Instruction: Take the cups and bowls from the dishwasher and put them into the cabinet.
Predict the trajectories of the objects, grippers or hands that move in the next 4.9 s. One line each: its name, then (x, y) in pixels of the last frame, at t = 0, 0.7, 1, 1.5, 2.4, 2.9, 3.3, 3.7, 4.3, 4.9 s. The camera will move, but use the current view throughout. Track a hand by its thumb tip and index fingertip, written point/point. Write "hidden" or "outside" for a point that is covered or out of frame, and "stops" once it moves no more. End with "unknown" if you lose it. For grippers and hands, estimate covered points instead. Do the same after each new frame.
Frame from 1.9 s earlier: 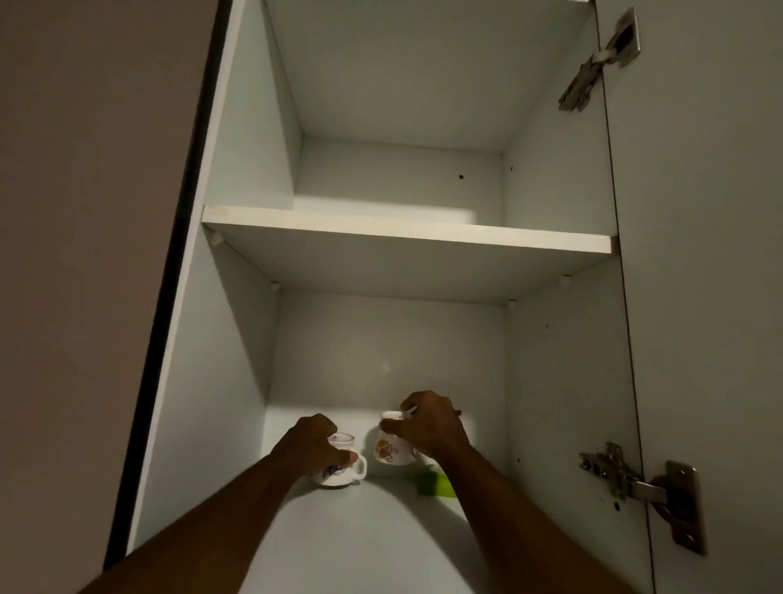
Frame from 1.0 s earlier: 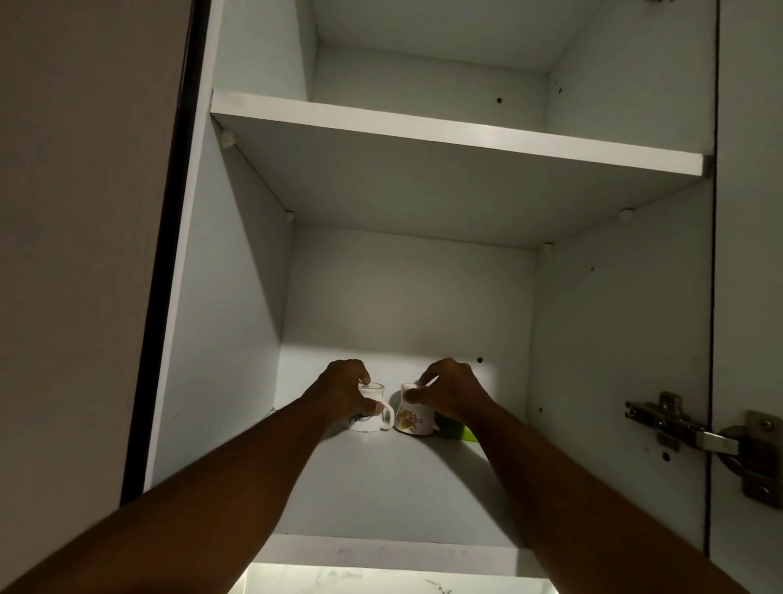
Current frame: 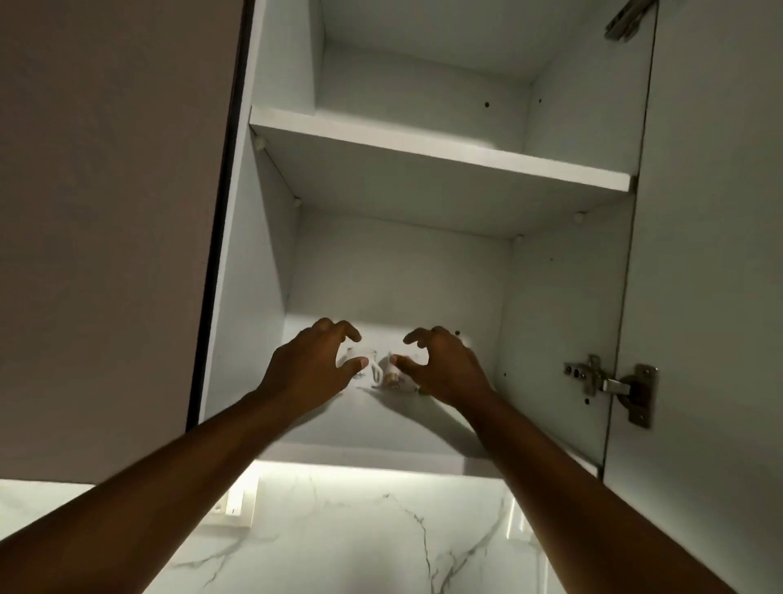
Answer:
left hand: (366, 357)/(357, 337) outside unknown
right hand: (394, 354)/(406, 339) outside unknown

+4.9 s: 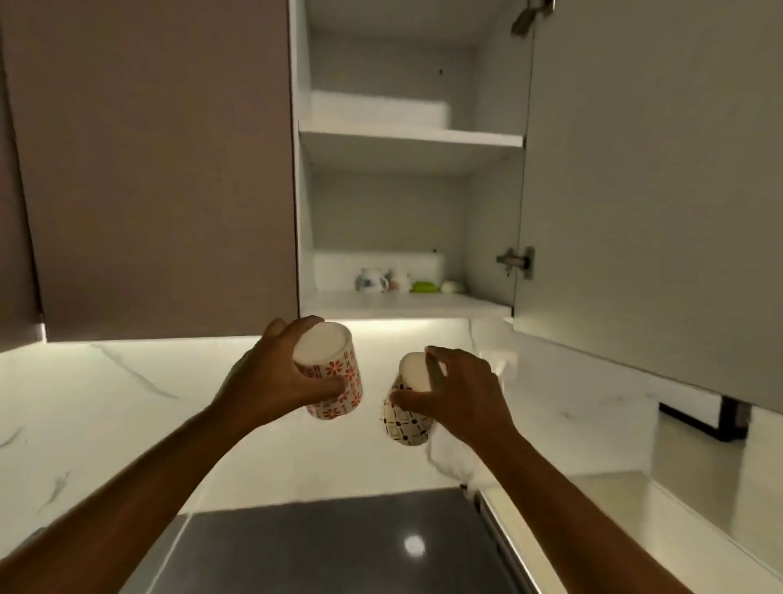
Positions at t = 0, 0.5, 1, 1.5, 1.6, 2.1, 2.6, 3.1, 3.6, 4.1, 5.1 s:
tall mug with red flowers: (329, 370) (353, 273) (342, 270) (343, 282) (342, 282) (341, 279) (341, 276) (339, 274) (326, 268) stops
cream mug with black pattern: (410, 399) (403, 272) (374, 255) (342, 247) (338, 250) (331, 256) (346, 273) stops
left hand: (345, 386)/(322, 319) (371, 273)/(349, 231) (371, 264)/(343, 251) (364, 272)/(343, 259) (362, 271)/(341, 257) (355, 268)/(334, 246) (353, 267)/(336, 248) (351, 267)/(337, 244) (378, 270)/(365, 249) (390, 400)/(383, 366) outside
right hand: (391, 396)/(427, 345) (389, 264)/(409, 238) (358, 246)/(374, 227) (327, 249)/(342, 238) (324, 253)/(339, 244) (324, 258)/(334, 252) (343, 215)/(355, 228) (339, 226)/(346, 233) (358, 255)/(366, 243) (403, 376)/(417, 360) outside

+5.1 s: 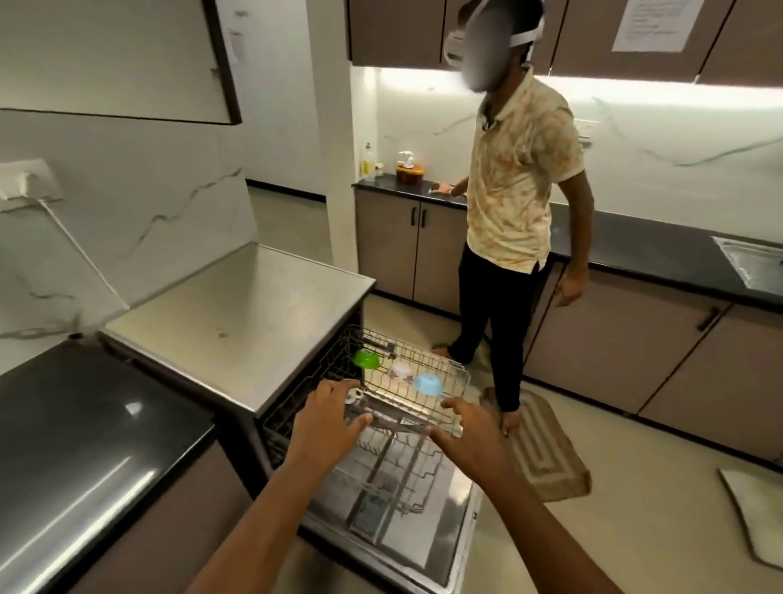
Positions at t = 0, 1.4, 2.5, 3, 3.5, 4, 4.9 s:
small white teacup: (355, 398) (361, 368) (374, 387) (387, 365) (322, 392) outside outside
light blue bowl: (428, 385) (429, 361) (429, 372) (447, 361) (401, 375) (104, 394) outside
left hand: (371, 412)/(359, 381) (370, 376)/(357, 361) (381, 393)/(378, 382) (396, 377)/(391, 357) (338, 400)/(318, 373) outside outside
right hand: (426, 426)/(440, 402) (429, 368)/(434, 359) (420, 380)/(430, 362) (439, 371)/(450, 344) (403, 397)/(400, 349) (93, 438)/(97, 344) outside

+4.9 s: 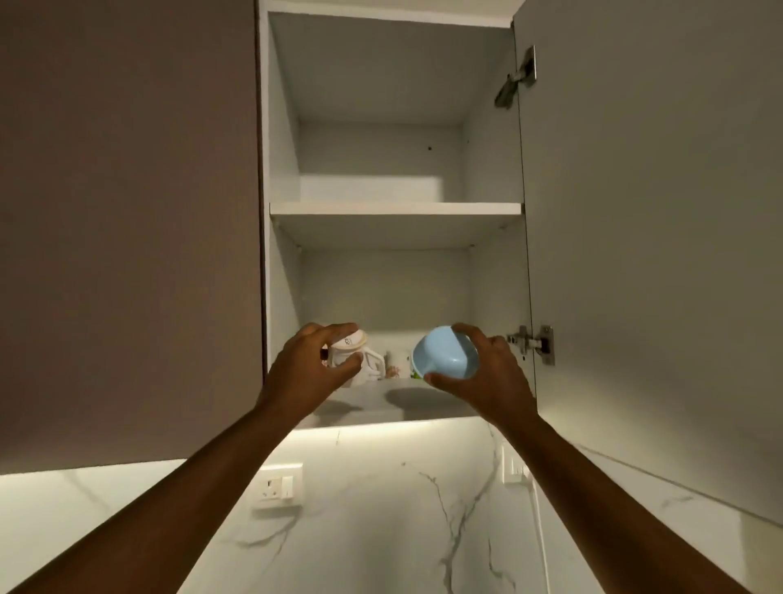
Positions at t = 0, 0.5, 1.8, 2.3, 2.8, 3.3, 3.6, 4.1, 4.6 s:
small white teacup: (350, 354) (382, 354) (383, 366) (366, 380) hidden hidden hidden hidden hidden
light blue bowl: (444, 355) (445, 354) (444, 368) (448, 374) (448, 374) hidden hidden hidden hidden
left hand: (361, 359)/(357, 326) (387, 358)/(384, 338) (386, 359)/(365, 340) (408, 425)/(396, 396) outside unknown
right hand: (427, 380)/(458, 325) (436, 368)/(455, 335) (429, 369)/(456, 341) (452, 420)/(484, 388) outside unknown

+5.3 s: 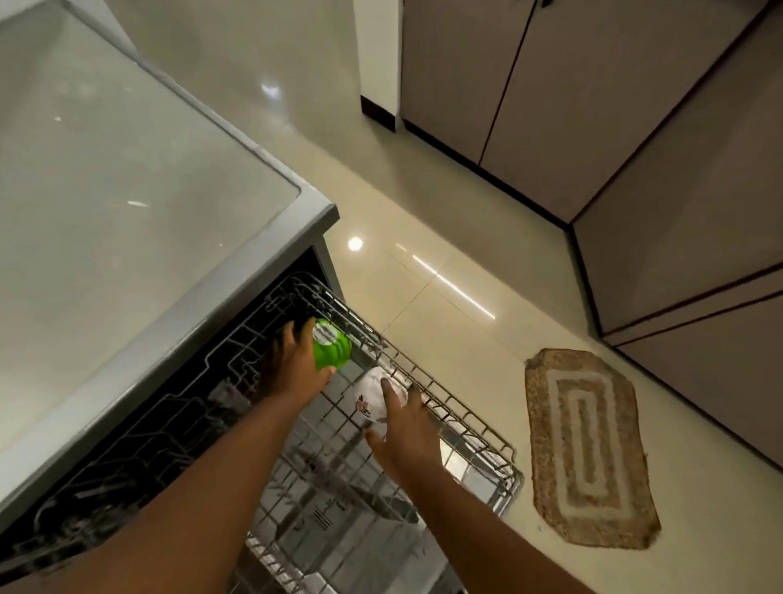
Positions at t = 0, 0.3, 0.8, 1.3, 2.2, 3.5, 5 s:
round green bowl: (327, 344) (325, 345) (320, 347) (287, 411) outside hidden hidden
white floral bowl: (378, 393) (378, 393) (372, 388) (372, 413) outside hidden hidden
left hand: (331, 370)/(311, 322) (338, 371)/(320, 327) (329, 377)/(314, 330) (302, 435)/(265, 382) outside unknown
right hand: (365, 429)/(388, 374) (375, 448)/(385, 398) (350, 416)/(376, 368) (345, 436)/(374, 389) outside unknown

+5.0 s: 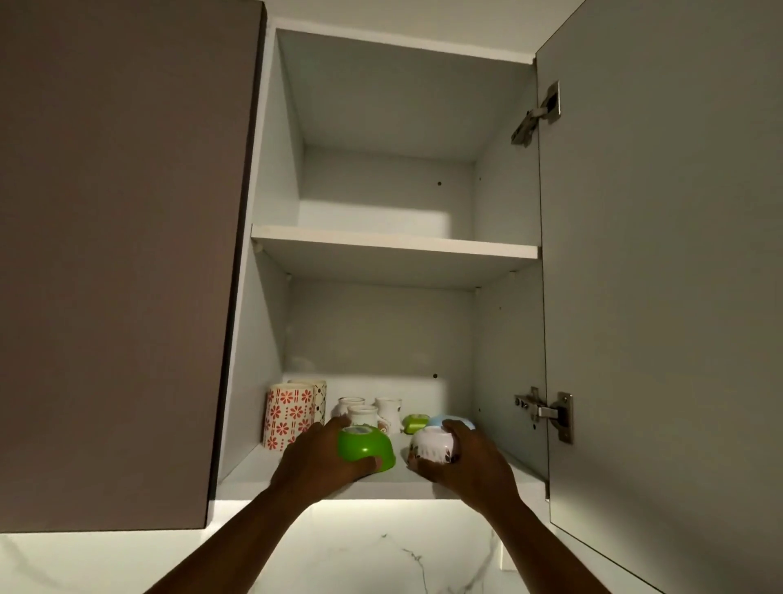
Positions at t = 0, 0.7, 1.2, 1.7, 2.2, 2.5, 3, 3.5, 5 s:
hinged cabinet door: (667, 282) (667, 282) (667, 282) (667, 282) (667, 282) (667, 282) (724, 213) (576, 221) (419, 255)
left hand: (385, 463)/(350, 419) (384, 462)/(335, 400) (363, 546)/(352, 480) outside/(343, 527) unknown
right hand: (406, 464)/(438, 424) (408, 459)/(447, 412) (420, 548)/(451, 487) outside/(566, 538) unknown

